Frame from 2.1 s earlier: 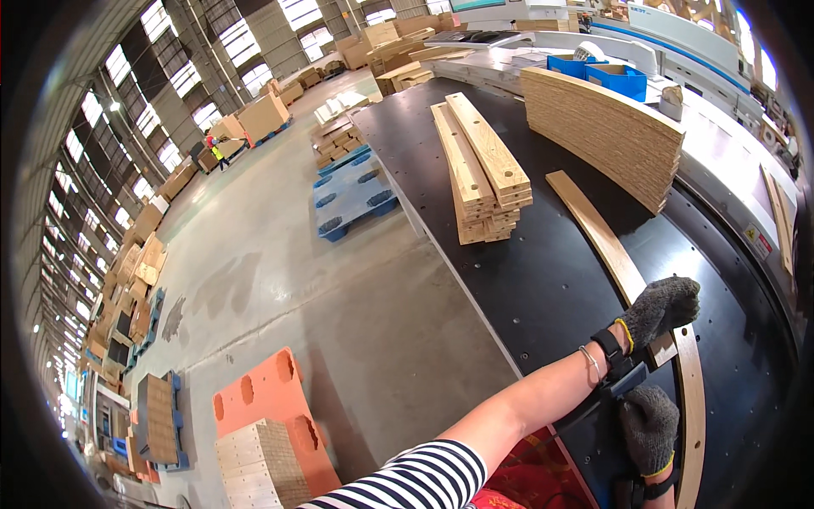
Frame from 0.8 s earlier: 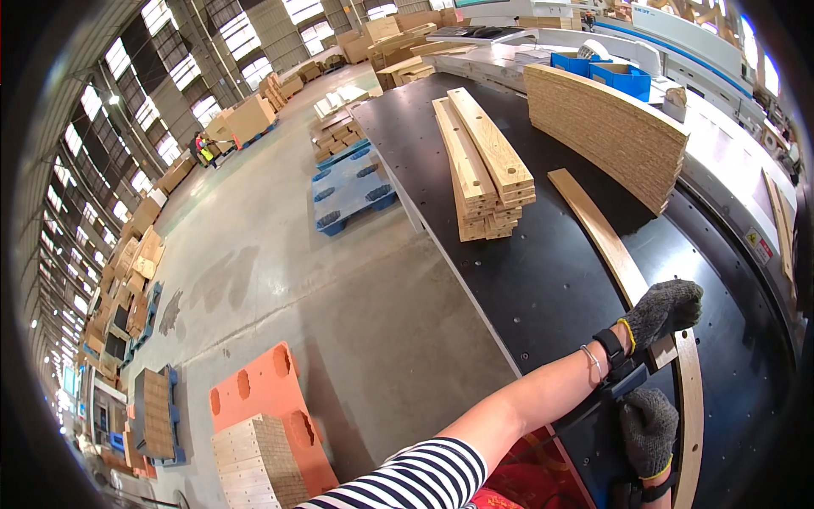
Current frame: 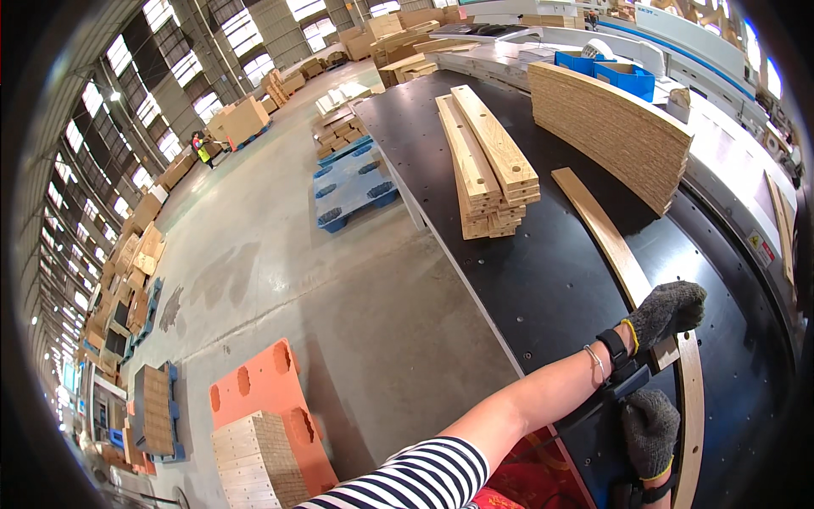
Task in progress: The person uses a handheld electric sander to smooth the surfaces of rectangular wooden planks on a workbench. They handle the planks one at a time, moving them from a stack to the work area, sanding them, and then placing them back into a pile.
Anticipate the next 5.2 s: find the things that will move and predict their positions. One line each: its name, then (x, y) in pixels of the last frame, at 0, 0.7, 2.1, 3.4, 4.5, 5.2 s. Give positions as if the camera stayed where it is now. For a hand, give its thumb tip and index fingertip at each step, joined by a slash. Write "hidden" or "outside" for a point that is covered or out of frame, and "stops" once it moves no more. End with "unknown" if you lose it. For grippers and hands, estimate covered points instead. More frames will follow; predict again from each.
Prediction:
plain wooden plank: (617, 251) (617, 251) (617, 251) (609, 230) stops
drilled wooden plank: (693, 426) (693, 426) (693, 426) (696, 389) (671, 406) (671, 406)
left hand: (696, 289)/(698, 296) (696, 290)/(700, 296) (682, 292)/(693, 294) (683, 314)/(684, 292) (691, 352)/(687, 345) (690, 351)/(689, 342)

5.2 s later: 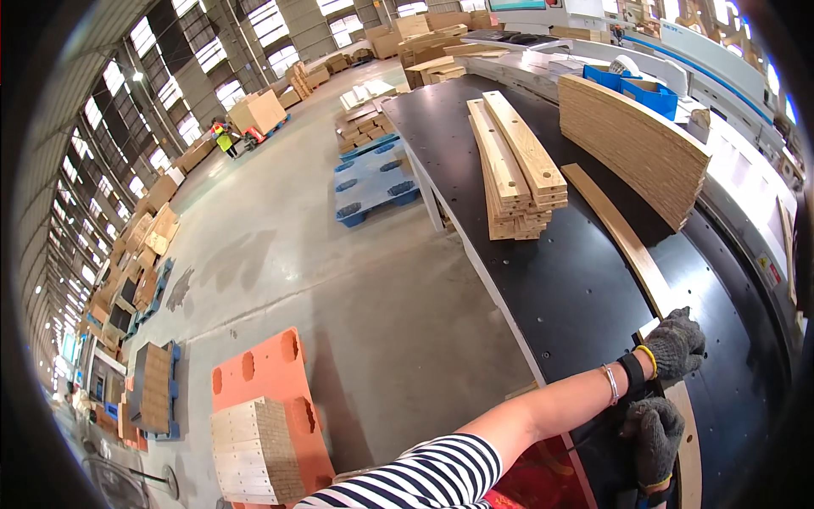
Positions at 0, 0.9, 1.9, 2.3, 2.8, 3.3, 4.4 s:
drilled wooden plank: (684, 414) (684, 414) (684, 414) (684, 414) (684, 414) (684, 414) (713, 389)
right hand: (651, 408)/(636, 414) (646, 409)/(634, 416) (647, 409)/(633, 408) (652, 408)/(638, 416) (651, 405)/(637, 415) (637, 414)/(627, 413) (756, 359)/(773, 360)

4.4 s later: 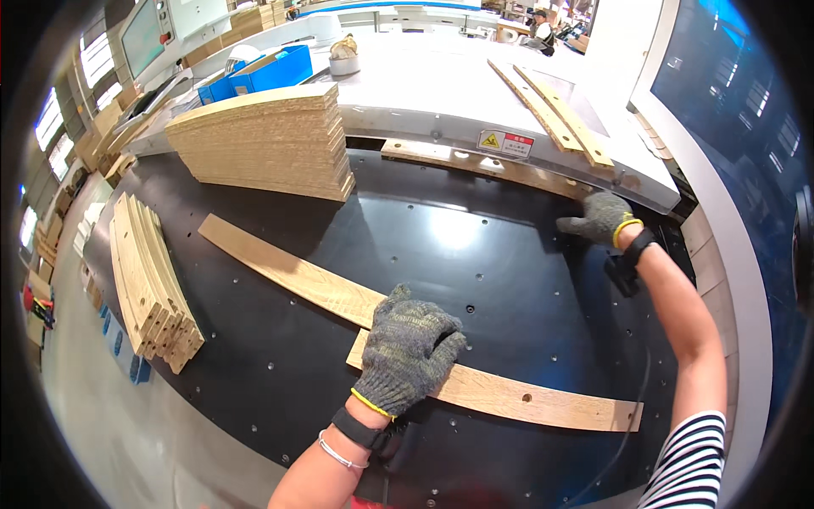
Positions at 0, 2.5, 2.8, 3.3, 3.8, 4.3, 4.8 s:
plain wooden plank: (305, 280) (588, 201) (597, 193) (614, 197) (603, 194) (585, 189) (607, 217)
drilled wooden plank: (490, 165) (563, 368) (549, 364) stops
left hand: (466, 340)/(460, 328) (519, 410)/(527, 366) (519, 414)/(528, 369) (521, 411)/(525, 363) (524, 408)/(528, 360) (519, 409)/(527, 361) (525, 400)/(528, 361)
right hand: (567, 226)/(593, 205) (583, 233)/(598, 229) (562, 198)/(579, 203) (585, 198)/(601, 213) (589, 199)/(599, 205) (584, 200)/(596, 206) (598, 385)/(598, 342)

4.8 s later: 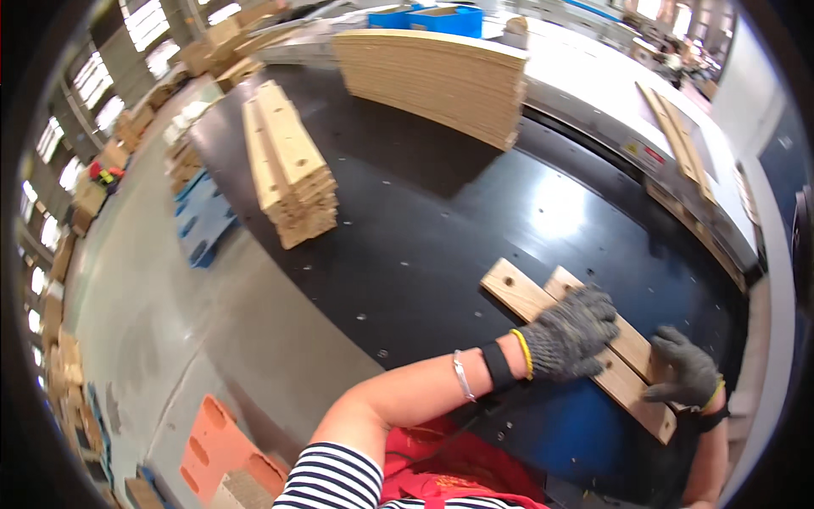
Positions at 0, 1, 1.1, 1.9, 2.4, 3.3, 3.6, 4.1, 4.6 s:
tall stack of wooden planks: (435, 83) (435, 83) (435, 83) (431, 80) (438, 94) (432, 111) stops
left hand: (598, 367)/(611, 333) (514, 224)/(513, 214) (505, 217)/(503, 208) (494, 220)/(493, 217) (495, 220)/(496, 215) (497, 224)/(499, 215) (496, 223)/(501, 217) (489, 224)/(492, 216) (506, 270)/(505, 260)
right hand: (650, 382)/(662, 344) (603, 266)/(614, 224) (597, 252)/(608, 211) (498, 152)/(509, 134) (500, 184)/(517, 162) (524, 212)/(530, 183) (549, 226)/(559, 192) (618, 384)/(636, 354) (525, 375)/(504, 353)

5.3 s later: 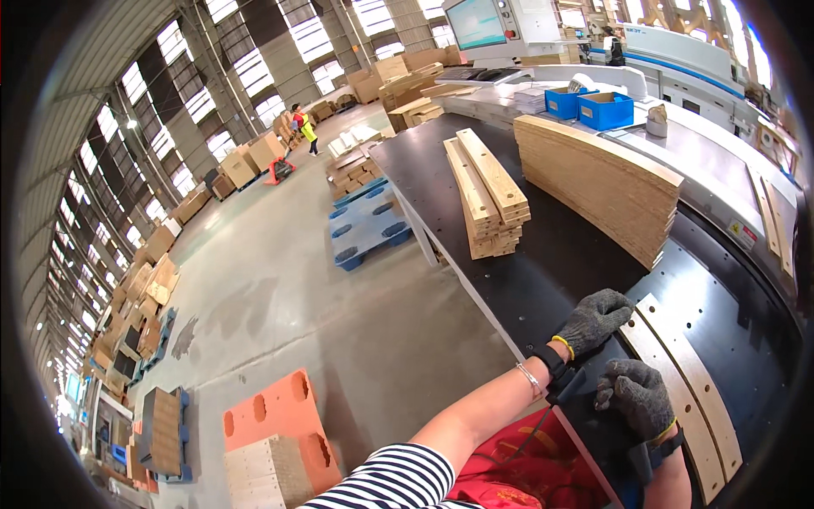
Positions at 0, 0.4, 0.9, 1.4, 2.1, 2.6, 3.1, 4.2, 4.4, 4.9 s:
left hand: (628, 312)/(628, 308) (628, 312)/(628, 309) (628, 321)/(629, 315) (625, 323)/(626, 315) (698, 363)/(702, 375) (690, 361)/(693, 377) (695, 355)/(703, 367) (684, 352)/(694, 360) stops
right hand: (621, 382)/(610, 368) (620, 381)/(608, 370) (615, 385)/(604, 371) (614, 385)/(602, 372) (679, 364)/(655, 374) (663, 362)/(643, 371) (647, 365)/(638, 367) (636, 362)/(625, 366) stops

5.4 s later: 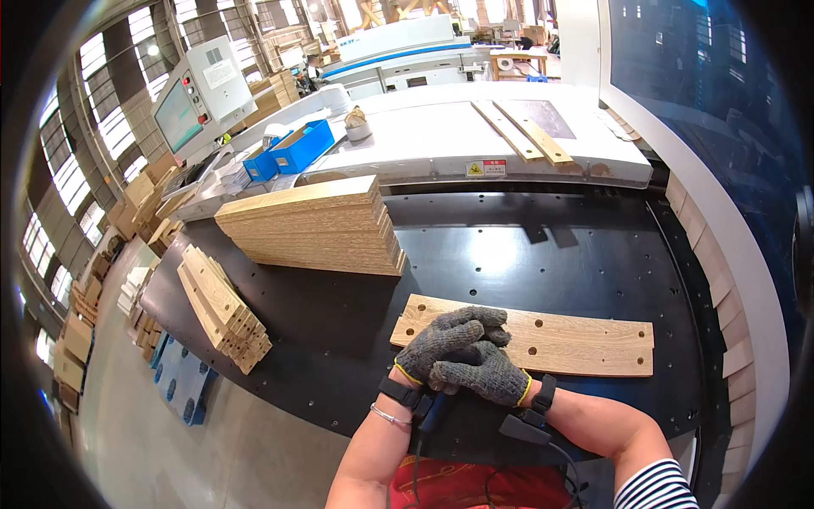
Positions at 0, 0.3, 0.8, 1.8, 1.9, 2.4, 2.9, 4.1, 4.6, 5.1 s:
right hand: (436, 370)/(433, 375) (436, 370)/(432, 375) (436, 372)/(432, 374) (435, 369)/(430, 369) (435, 369)/(431, 369) (438, 372)/(434, 371) (444, 366)/(440, 373) (450, 350)/(433, 360) (447, 353)/(433, 358) (448, 352)/(437, 371)

